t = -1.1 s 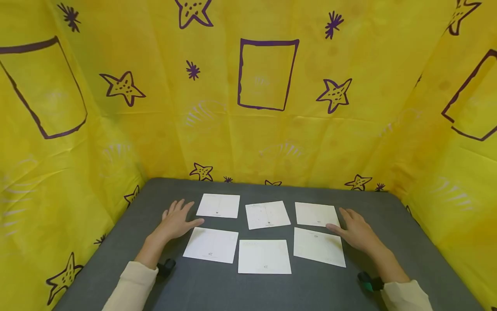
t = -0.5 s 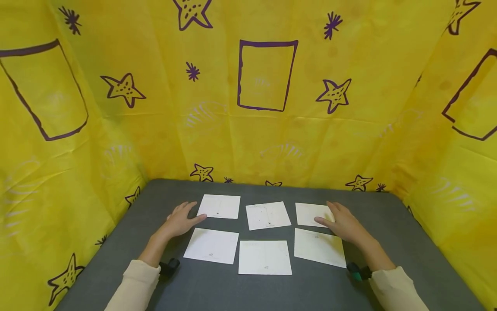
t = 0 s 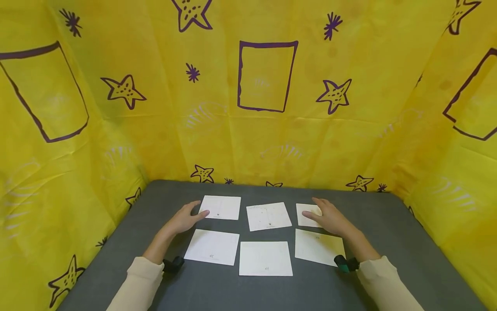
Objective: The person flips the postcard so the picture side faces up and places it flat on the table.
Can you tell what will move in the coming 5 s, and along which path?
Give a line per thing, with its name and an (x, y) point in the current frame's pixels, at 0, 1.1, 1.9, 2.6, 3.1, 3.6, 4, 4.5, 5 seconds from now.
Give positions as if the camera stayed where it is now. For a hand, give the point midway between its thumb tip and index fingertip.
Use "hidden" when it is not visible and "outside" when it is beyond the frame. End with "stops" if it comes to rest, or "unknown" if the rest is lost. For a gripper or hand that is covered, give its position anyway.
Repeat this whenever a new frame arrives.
right hand: (307, 206) (279, 199) (258, 196) (240, 199) (233, 203) (228, 204) (229, 205) stops

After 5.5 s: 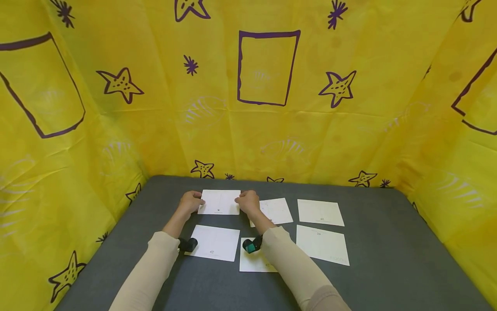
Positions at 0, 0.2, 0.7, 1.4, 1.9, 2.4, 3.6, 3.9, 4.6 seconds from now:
blue postcard with large white characters and white back: (220, 202) (220, 202) (220, 201) (220, 197) (220, 197) (220, 194) (217, 190) (217, 190) (219, 193)
left hand: (197, 201) (197, 201) (197, 201) (196, 195) (195, 194) (195, 191) (190, 185) (191, 187) (195, 193)
right hand: (234, 199) (234, 199) (235, 200) (237, 196) (236, 197) (237, 194) (236, 189) (236, 190) (236, 194)

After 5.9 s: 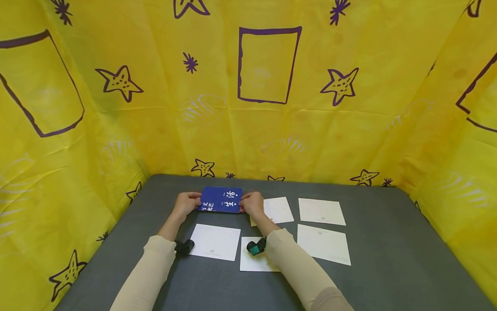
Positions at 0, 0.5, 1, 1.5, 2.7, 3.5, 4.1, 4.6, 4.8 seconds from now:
left hand: (197, 200) (196, 202) (199, 199) (212, 198) (244, 208) (250, 209) (248, 209) stops
right hand: (237, 203) (237, 205) (238, 203) (252, 200) (282, 202) (285, 206) stops

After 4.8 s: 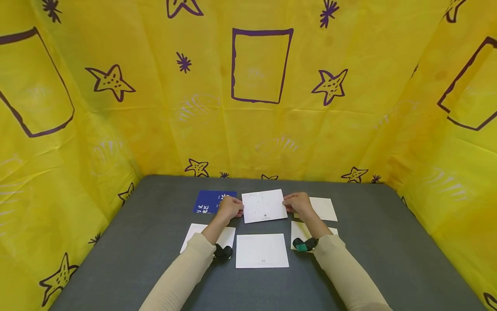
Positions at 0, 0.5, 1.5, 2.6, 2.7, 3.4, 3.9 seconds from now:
blue postcard with small white text and white back: (264, 206) (263, 203) (265, 196) stops
left hand: (240, 208) (240, 204) (241, 197) stops

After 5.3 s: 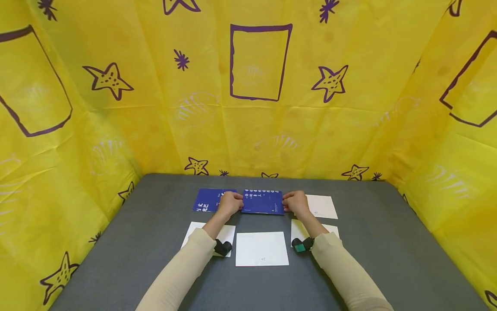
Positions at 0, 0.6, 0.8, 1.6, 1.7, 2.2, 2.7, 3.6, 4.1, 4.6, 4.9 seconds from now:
left hand: (240, 203) (244, 198) (251, 197) (284, 202) (287, 203) (296, 207) (298, 208) (297, 209) (294, 210) stops
right hand: (281, 202) (288, 198) (294, 198) (320, 200) (322, 200) (332, 206) stops

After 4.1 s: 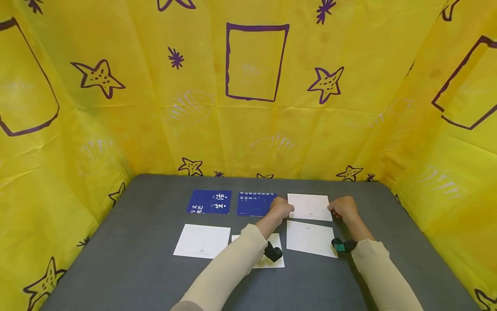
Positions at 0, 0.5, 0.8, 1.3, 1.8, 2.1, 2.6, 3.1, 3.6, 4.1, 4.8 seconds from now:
left hand: (289, 211) (288, 212) (288, 213) (291, 209) (288, 206) (287, 203) (286, 201) (285, 202) (287, 200) (286, 196) (287, 200)
right hand: (329, 211) (329, 211) (329, 210) (331, 206) (330, 203) (329, 200) (327, 197) (326, 198) (331, 193) (332, 192) (327, 199)

